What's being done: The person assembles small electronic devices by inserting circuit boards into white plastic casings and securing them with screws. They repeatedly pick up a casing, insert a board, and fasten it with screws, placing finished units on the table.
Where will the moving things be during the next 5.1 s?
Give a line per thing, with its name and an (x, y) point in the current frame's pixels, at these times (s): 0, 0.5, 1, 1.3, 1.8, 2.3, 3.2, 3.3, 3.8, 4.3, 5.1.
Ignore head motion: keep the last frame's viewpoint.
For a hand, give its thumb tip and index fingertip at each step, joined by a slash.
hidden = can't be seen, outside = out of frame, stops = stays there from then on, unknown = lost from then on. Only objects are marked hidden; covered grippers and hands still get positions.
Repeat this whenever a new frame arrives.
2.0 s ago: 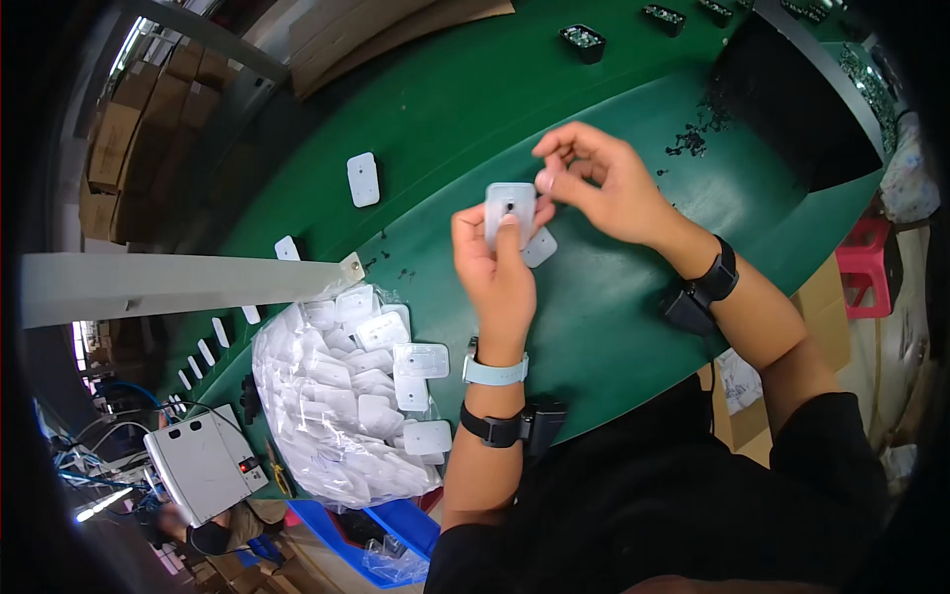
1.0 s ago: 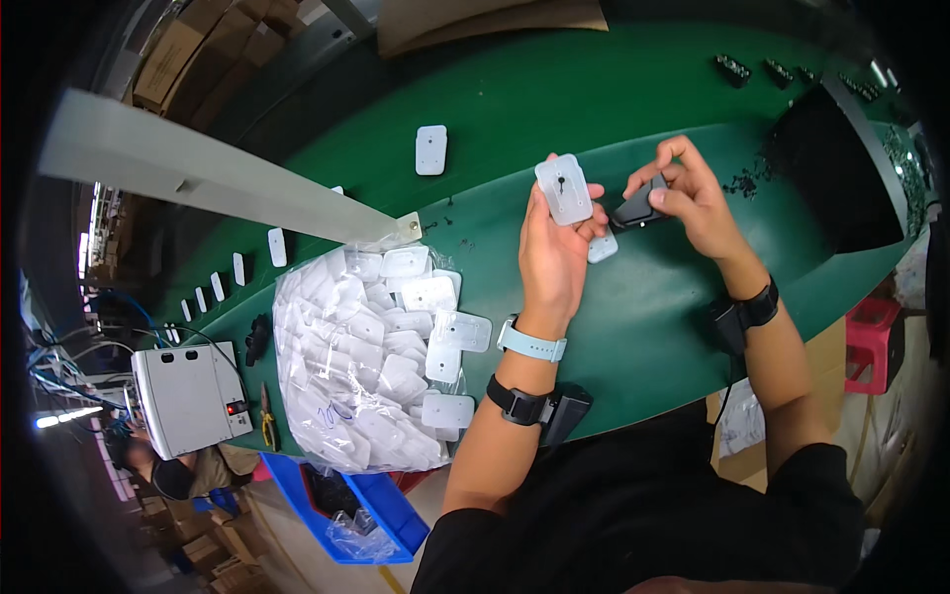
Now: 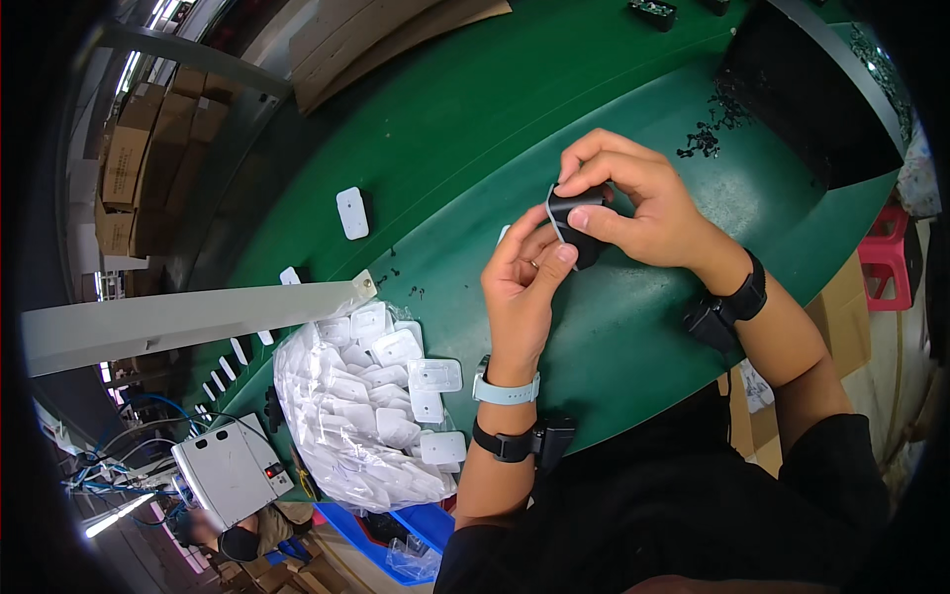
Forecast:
white plastic cover: (554, 218) (521, 230) (411, 157) (394, 163) stops
white plastic cover: (503, 235) (503, 235) (521, 236) (537, 237) (527, 221) (515, 249) (519, 243) (520, 241) (523, 218) (515, 224) (487, 217)
black housing with circuit board: (580, 217) (541, 195) hidden hidden hidden hidden hidden hidden hidden hidden hidden
black housing with circuit board: (650, 10) (650, 10) (650, 10) (650, 10) (650, 10) (650, 10) (650, 10) (650, 10) (650, 10) (650, 10) (544, 211)
small black pin: hidden hidden hidden hidden hidden (672, 169) (524, 233) (522, 233) (527, 212) (519, 215) (494, 206)
left hand: (564, 246)/(544, 202) (568, 240)/(526, 203) (534, 239)/(489, 212) (537, 234)/(508, 208) (524, 217)/(497, 192) (516, 228)/(519, 194) (504, 229)/(515, 211) (502, 227)/(514, 215) (523, 232)/(527, 199) (515, 219)/(521, 208) (478, 216)/(502, 187)
right hand: (582, 216)/(568, 194) (562, 211)/(562, 177) (464, 121)/(462, 95) (467, 90)/(474, 59) (699, 152)/(699, 148) (683, 170)/(681, 164) (543, 234)/(546, 227) (542, 234)/(548, 231) (540, 209)/(533, 187) (542, 104)/(550, 76) (560, 184)/(548, 169)

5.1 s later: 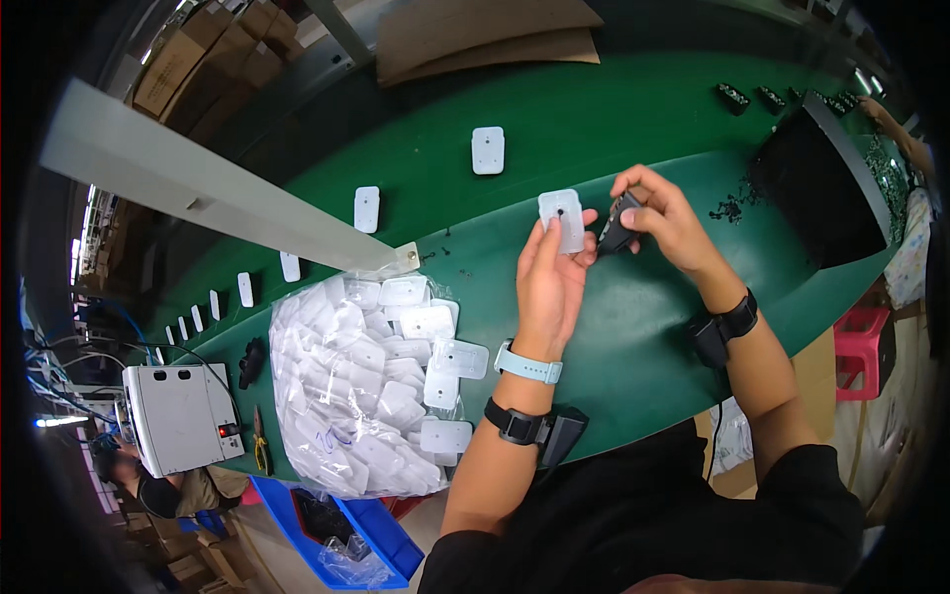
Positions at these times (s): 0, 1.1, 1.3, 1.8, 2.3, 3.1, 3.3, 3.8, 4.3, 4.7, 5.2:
white plastic cover: (560, 220) (600, 210) (602, 208) (565, 227) (513, 147) stops
white plastic cover: (462, 358) (462, 358) (462, 358) (462, 358) (462, 358) (521, 227) (601, 244) (588, 243) stops
black housing with circuit board: (619, 223) (618, 210) (620, 210) (567, 264) hidden hidden hidden hidden hidden hidden hidden
left hand: (546, 220)/(569, 202) (587, 233)/(589, 209) (590, 237)/(589, 212) (594, 238)/(561, 212) (612, 243)/(588, 213) (576, 230)/(559, 202) (579, 221)/(601, 205) (585, 223)/(596, 223) stops
right hand: (622, 211)/(614, 197) (607, 225)/(606, 194) (609, 226)/(606, 196) (587, 219)/(577, 190) (538, 105)/(535, 80) (532, 283)/(533, 233) (599, 271)/(600, 233) (723, 250)/(717, 244) (716, 256)/(707, 251) (721, 269)/(714, 261) (719, 258)/(717, 254)

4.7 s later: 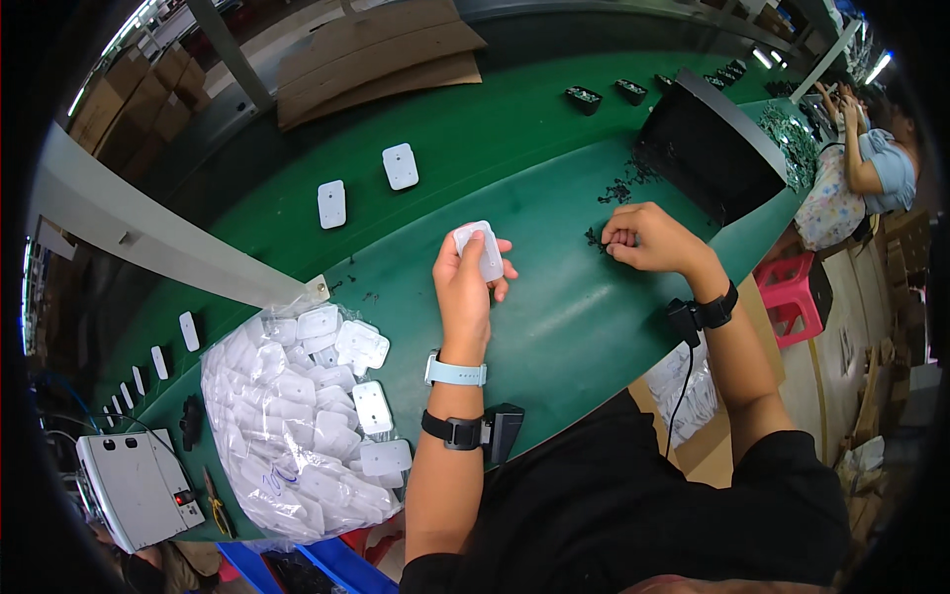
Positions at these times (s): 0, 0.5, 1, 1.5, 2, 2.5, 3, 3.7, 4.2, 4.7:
white plastic cover: (479, 249) (478, 250) (473, 252) (461, 255) (454, 262) (459, 257) (479, 248) (484, 255) (467, 231) (452, 233)
black housing with circuit board: (582, 98) (582, 98) (582, 98) (582, 98) (582, 98) (582, 98) (582, 98) (582, 98) (556, 99) (496, 218)
small black pin: hidden (608, 239) (503, 228) (500, 241) (491, 238) (497, 226) (490, 234) (494, 249) (466, 225) (452, 225)
left hand: (476, 230)/(487, 231) (476, 232)/(486, 231) (473, 235)/(480, 227) (492, 246)/(470, 228) (487, 246)/(463, 235) (489, 247)/(463, 234) (502, 252)/(483, 226) (489, 250)/(490, 241) (464, 231)/(469, 222) (433, 237)/(453, 215)
right hand: (620, 248)/(612, 242) (617, 238)/(614, 235) (516, 227)/(514, 220) (509, 244)/(508, 232) (505, 237)/(505, 226) (508, 228)/(510, 216) (504, 235)/(510, 222) (503, 249)/(495, 221) (555, 111)/(562, 92) (511, 231)/(492, 211)

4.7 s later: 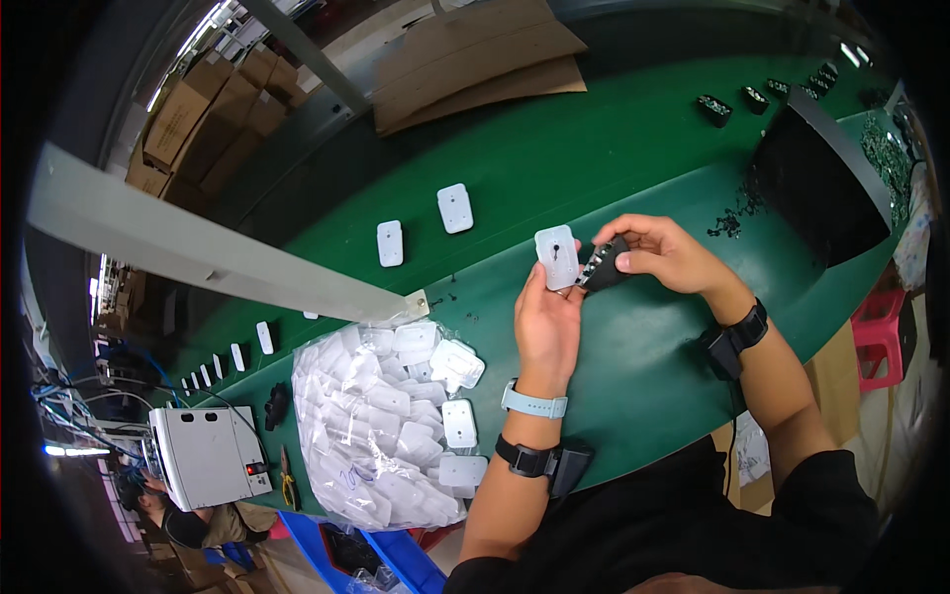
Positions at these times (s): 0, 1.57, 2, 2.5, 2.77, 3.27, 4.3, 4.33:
white plastic cover: (557, 257) (603, 261) (606, 265) (582, 258) (537, 178) (489, 207) stops
white plastic cover: (457, 364) (457, 364) (457, 364) (457, 364) (457, 364) (457, 364) (596, 277) (592, 277)
black housing with circuit board: (601, 266) (624, 248) (625, 250) (568, 301) hidden hidden hidden hidden
left hand: (537, 263)/(558, 239) (610, 291)/(597, 251) (617, 297)/(600, 254) (594, 276)/(550, 247) (589, 272)/(535, 246) (606, 260)/(571, 242) (588, 261)/(599, 241) (587, 260)/(597, 242)
right hand: (616, 264)/(599, 241) (626, 269)/(619, 240) (628, 273)/(617, 241) (590, 259)/(589, 233) (542, 180)/(539, 159) (456, 363)/(436, 317) (682, 274)/(685, 247) (699, 266)/(700, 245)

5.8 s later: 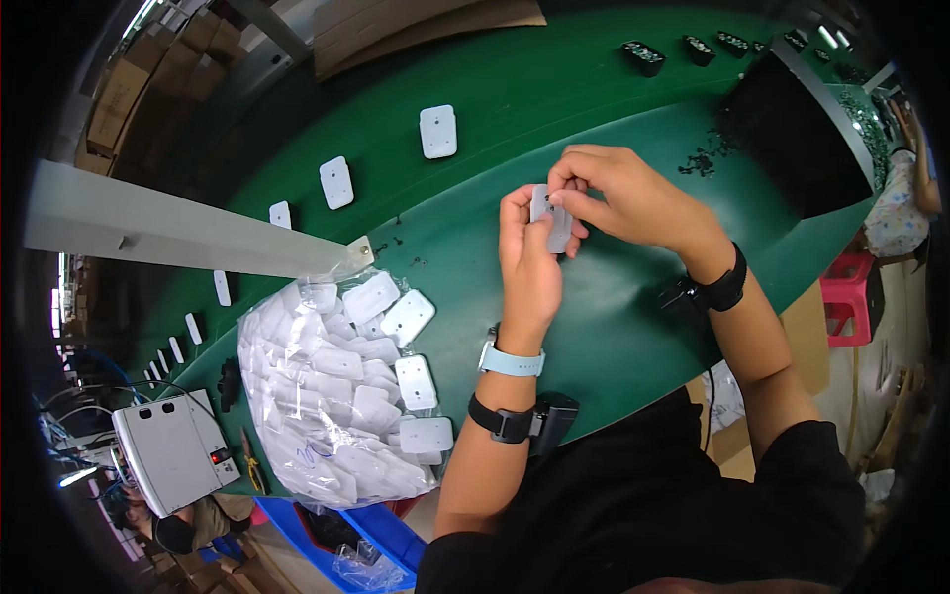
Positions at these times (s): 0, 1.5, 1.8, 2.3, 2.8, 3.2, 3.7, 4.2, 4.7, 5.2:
white plastic cover: (551, 218) (549, 211) (552, 207) (554, 210) (559, 210) (561, 209) (560, 209) (545, 193) (508, 192) (525, 187)
black housing with circuit board: (641, 56) (641, 56) (641, 56) (641, 56) (641, 56) (641, 56) (641, 56) (622, 56) (555, 207) (573, 181)
small black pin: (548, 199) (552, 207) (555, 203) (558, 206) (564, 210) (564, 210) (558, 198) (551, 187) (509, 185) (524, 179)
left hand: (543, 211)/(548, 188) (549, 211)/(547, 190) (555, 209)/(550, 188) (559, 210)/(555, 189) (557, 214)/(555, 189) (560, 216)/(553, 192) (558, 213)/(554, 192) (533, 193)/(533, 181) (509, 197)/(515, 183) (517, 200)/(512, 170)
right hand: (569, 198)/(575, 197) (566, 206)/(556, 185) (565, 203)/(558, 182) (569, 206)/(561, 185) (574, 207)/(567, 188) (576, 215)/(567, 192) (568, 214)/(568, 192) (609, 77)/(612, 50) (564, 202)/(550, 173) (576, 181)/(566, 161)

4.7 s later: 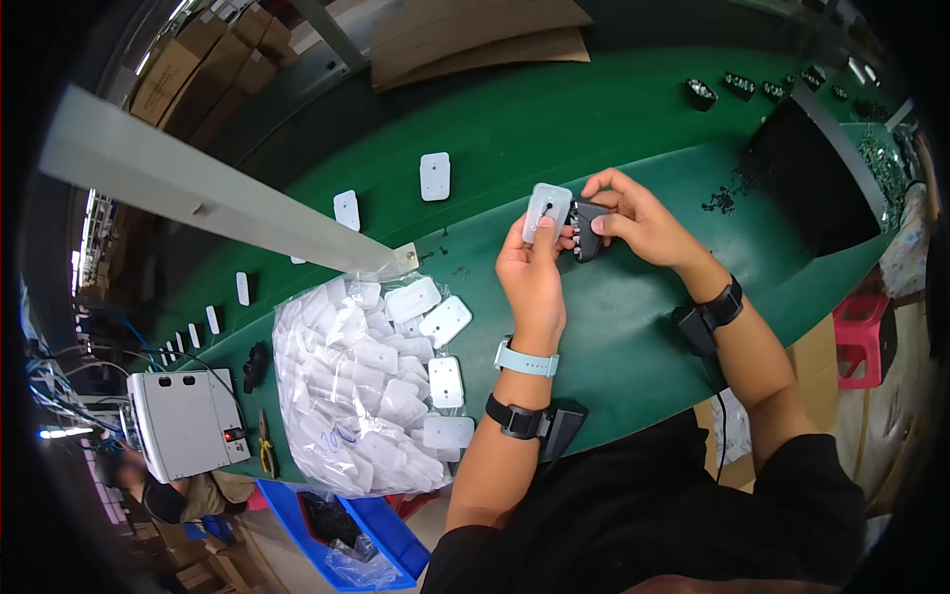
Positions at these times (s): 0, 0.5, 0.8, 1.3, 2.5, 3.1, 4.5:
white plastic cover: (546, 214) (566, 208) (584, 205) (575, 207) (487, 156) stops
white plastic cover: (445, 321) (445, 321) (445, 321) (445, 321) (447, 331) (608, 264) (583, 237)
black housing with circuit board: (588, 230) (615, 200) (616, 199) (599, 194) hidden hidden hidden
left hand: (547, 218)/(553, 207) (554, 222)/(551, 195) (583, 233)/(569, 202) (589, 233)/(571, 207) (599, 237)/(575, 218) (577, 215)/(621, 205) (589, 225)/(591, 213)
right hand: (595, 227)/(584, 200) (607, 209)/(600, 190) (604, 216)/(598, 189) (603, 211)/(594, 183) (475, 330)/(448, 315) (611, 266)/(610, 257) (625, 215)/(625, 206)

